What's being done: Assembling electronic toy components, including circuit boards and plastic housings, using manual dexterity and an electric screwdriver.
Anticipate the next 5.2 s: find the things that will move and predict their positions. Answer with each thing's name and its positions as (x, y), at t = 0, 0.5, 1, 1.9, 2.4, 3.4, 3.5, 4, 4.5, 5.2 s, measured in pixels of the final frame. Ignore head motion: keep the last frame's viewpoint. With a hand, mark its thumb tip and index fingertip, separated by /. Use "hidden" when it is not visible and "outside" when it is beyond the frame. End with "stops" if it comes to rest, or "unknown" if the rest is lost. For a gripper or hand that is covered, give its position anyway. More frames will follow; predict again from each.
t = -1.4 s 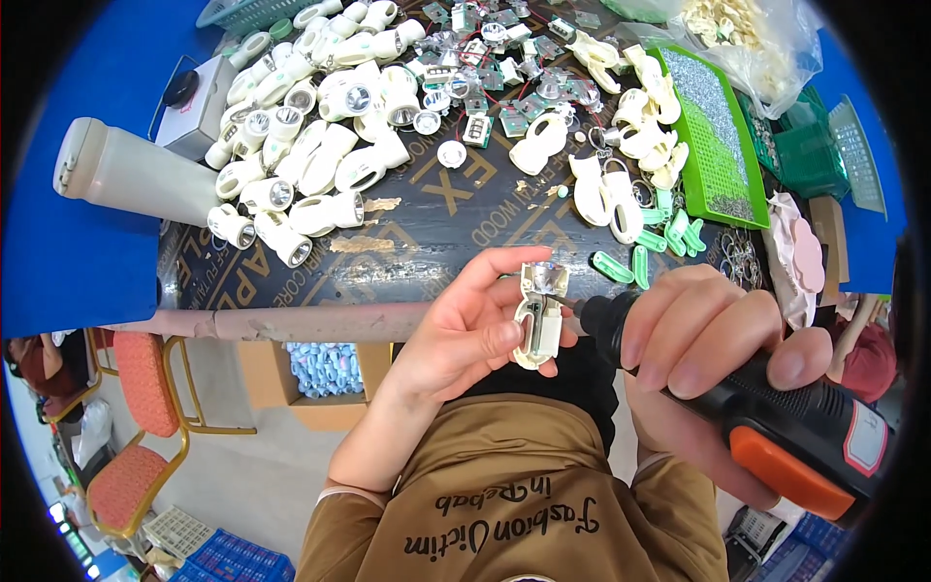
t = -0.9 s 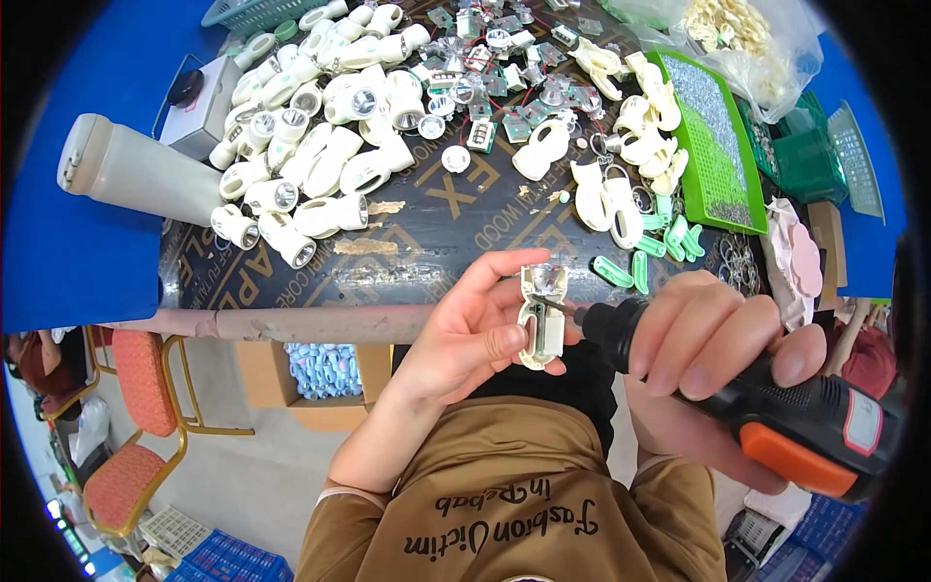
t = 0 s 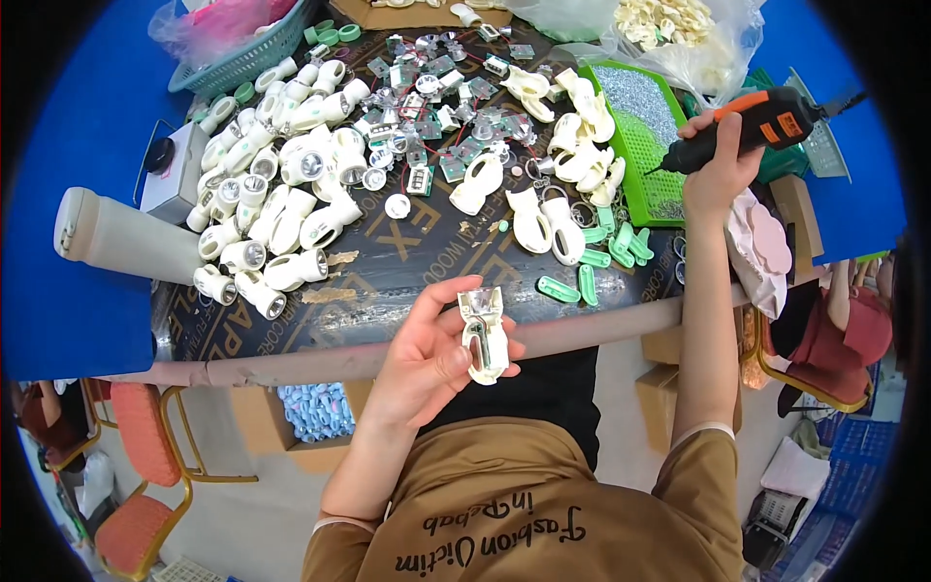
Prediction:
black and orange electric screwdriver: (739, 131) (736, 146) (721, 123) stops
white flashlight housing with circuit and reflector: (484, 335) (490, 334) (483, 338) (415, 318) (434, 312) (478, 322) (479, 324) (478, 321) (446, 311) (444, 316)
white plastic housing cover: (477, 182) (477, 182) (477, 182) (477, 182) (477, 182) (477, 182) (477, 182) (477, 182) (477, 182) (513, 200)
small green button: (503, 226) (503, 226) (503, 226) (505, 226) hidden hidden (485, 341) hidden hidden hidden
left hand: (468, 349)/(475, 277) (466, 353)/(475, 275) (488, 370)/(449, 310) (403, 358)/(377, 319) (418, 349)/(391, 309) (465, 361)/(444, 347) (467, 365)/(443, 351) (465, 363)/(447, 344) (433, 346)/(416, 321) (430, 347)/(410, 323)
right hand: (730, 115)/(732, 107) (728, 136)/(728, 120) (486, 388)/(507, 339) (537, 238)/(526, 227) (523, 227)/(521, 222) (502, 350)/(505, 337) (497, 352)/(498, 337) (503, 347)/(490, 330) (537, 206)/(524, 191) (521, 190)/(497, 157)

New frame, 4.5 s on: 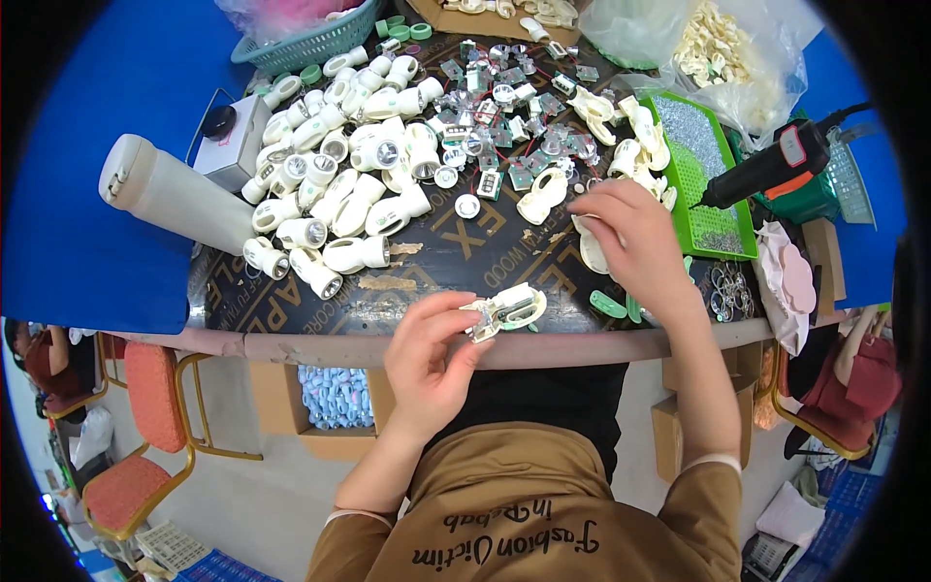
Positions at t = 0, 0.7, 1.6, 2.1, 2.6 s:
white plastic housing cover: (543, 195) (579, 215) (539, 274) (523, 300) (525, 303)
left hand: (486, 344)/(476, 317) (484, 344)/(470, 318) (464, 347)/(443, 309) (491, 341)/(465, 289) (498, 341)/(455, 285)
right hand: (597, 223)/(587, 207) (587, 206)/(566, 172) (557, 284)/(548, 257) (574, 303)/(550, 275) (573, 300)/(550, 278)

